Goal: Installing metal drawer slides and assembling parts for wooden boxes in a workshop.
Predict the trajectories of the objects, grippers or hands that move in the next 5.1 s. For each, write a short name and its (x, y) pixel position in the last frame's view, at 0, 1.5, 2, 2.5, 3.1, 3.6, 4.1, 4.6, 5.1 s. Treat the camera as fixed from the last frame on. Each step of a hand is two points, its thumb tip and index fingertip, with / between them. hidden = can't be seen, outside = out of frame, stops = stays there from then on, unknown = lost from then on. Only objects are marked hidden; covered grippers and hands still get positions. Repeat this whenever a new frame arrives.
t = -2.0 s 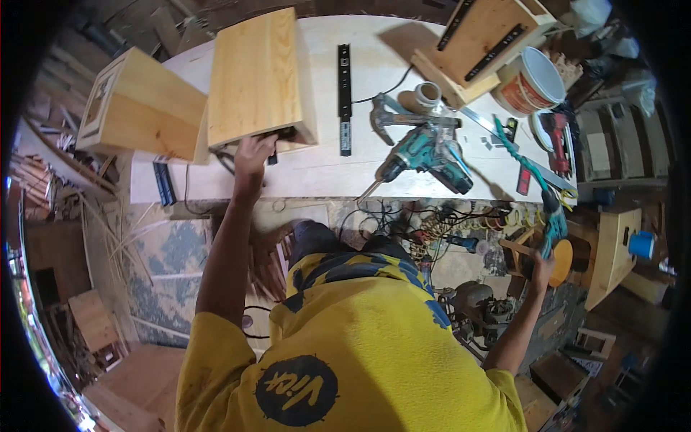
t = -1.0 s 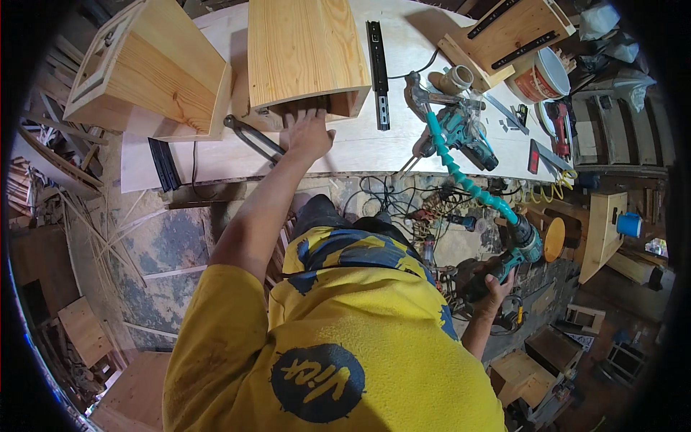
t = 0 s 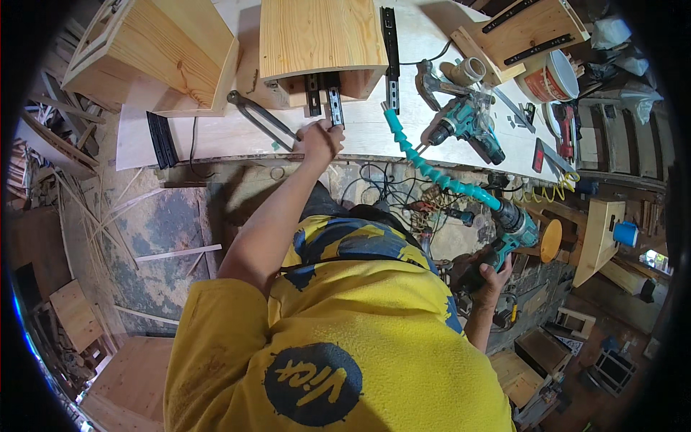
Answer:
teal drill with flexible shaft: (516, 229) (490, 232) (519, 240) (550, 230) (552, 234) (560, 221) (566, 229) (558, 219) (463, 170)
open-ended pine box: (322, 43) (322, 43) (322, 43) (322, 43) (322, 43) (316, 3) (313, 2) (311, 27) (309, 29)
black and silver drawer slide: (335, 103) (341, 106) (341, 106) (341, 106) (341, 106) (341, 86) (339, 84) (328, 111) (335, 112)
left hand: (343, 128)/(339, 130) (364, 131)/(370, 124) (423, 160)/(426, 165) (492, 168)/(484, 165) (333, 78)/(333, 81) (311, 6)/(315, 4) (311, 5)/(314, 1) (294, 74)/(315, 72) (437, 126)/(464, 138)
right hand: (487, 266)/(495, 246) (458, 273)/(465, 256) (487, 267)/(490, 252) (526, 252)/(522, 238) (543, 258)/(540, 235) (553, 245)/(550, 220) (552, 255)/(552, 228) (550, 245)/(545, 219) (467, 207)/(459, 185)

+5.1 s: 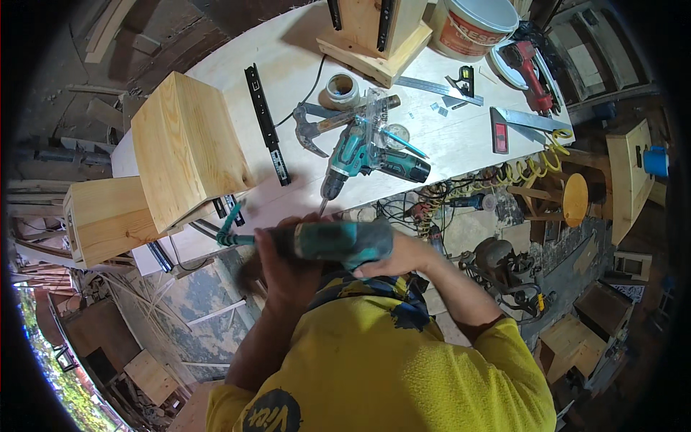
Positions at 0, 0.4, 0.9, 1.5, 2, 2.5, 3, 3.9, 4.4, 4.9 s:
teal drill with flexible shaft: (329, 241) (319, 280) (307, 287) (263, 310) (241, 308) (239, 307) (250, 313) (254, 317) (284, 303) (261, 297)
teal cordless drill with straight bit: (355, 150) (357, 152) (469, 133) (480, 108) stops
left hand: (256, 234)/(300, 221) (248, 281)/(287, 264) (245, 295)/(275, 278) (209, 321)/(232, 308) (198, 316)/(218, 305) (199, 316)/(217, 305) (214, 329)/(229, 316) (217, 324)/(235, 315) (299, 299)/(294, 298) (284, 307)/(279, 299)
right hand: (365, 266)/(353, 243) (392, 174)/(398, 149) (487, 175)/(497, 156) (482, 143)/(500, 130) (353, 79)/(359, 75) (362, 62)/(365, 58) (365, 70)/(355, 62) (339, 53)/(335, 46) (353, 126)/(345, 132) (377, 176)/(372, 163)

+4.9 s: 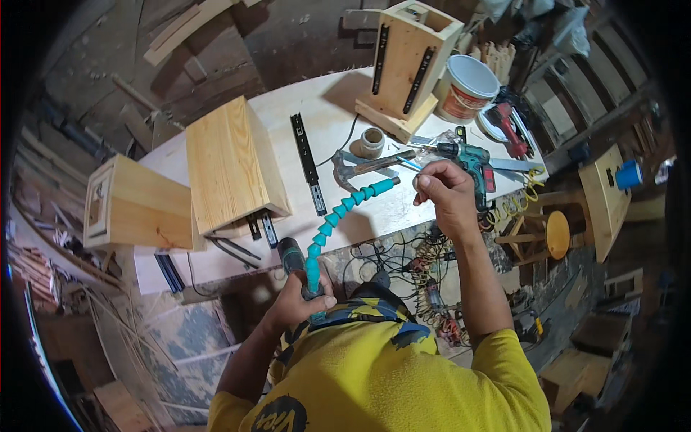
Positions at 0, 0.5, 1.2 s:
teal drill with flexible shaft: (311, 294) (298, 288) (309, 291)
small metal screw: hidden (396, 185) (411, 191)
left hand: (334, 302)/(328, 297) (315, 299)/(316, 293) (324, 292)/(324, 289)
right hand: (422, 179)/(418, 173) (404, 181)/(397, 180) (423, 190)/(416, 188)

